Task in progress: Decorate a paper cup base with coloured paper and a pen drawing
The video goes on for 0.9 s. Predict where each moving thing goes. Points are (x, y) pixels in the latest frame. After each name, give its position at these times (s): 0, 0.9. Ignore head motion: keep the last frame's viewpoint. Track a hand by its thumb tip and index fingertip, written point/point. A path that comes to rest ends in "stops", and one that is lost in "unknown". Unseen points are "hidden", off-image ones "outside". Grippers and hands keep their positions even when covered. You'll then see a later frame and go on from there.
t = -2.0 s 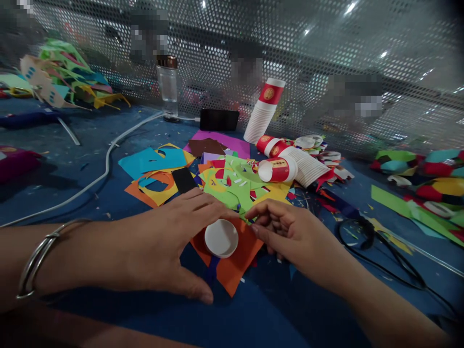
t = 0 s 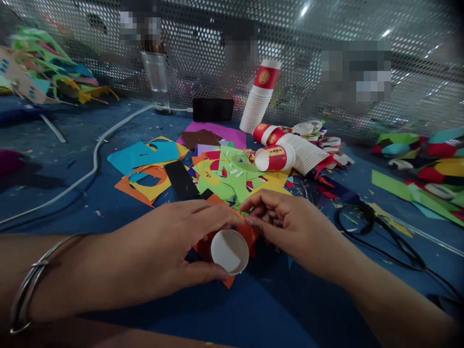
left hand: (229, 276)/(252, 229) (228, 271)/(246, 241)

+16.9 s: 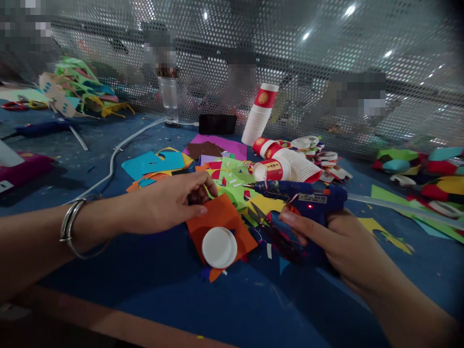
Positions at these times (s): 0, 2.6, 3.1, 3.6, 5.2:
white paper cup base: (220, 247) (220, 247) (202, 245) (207, 251) (210, 251)
left hand: (209, 210)/(216, 199) (217, 133)/(210, 135) (218, 265)/(202, 237) (202, 265)/(207, 251) (197, 260)/(214, 235)
right hand: (280, 213)/(284, 226) (282, 209)/(295, 239) unknown

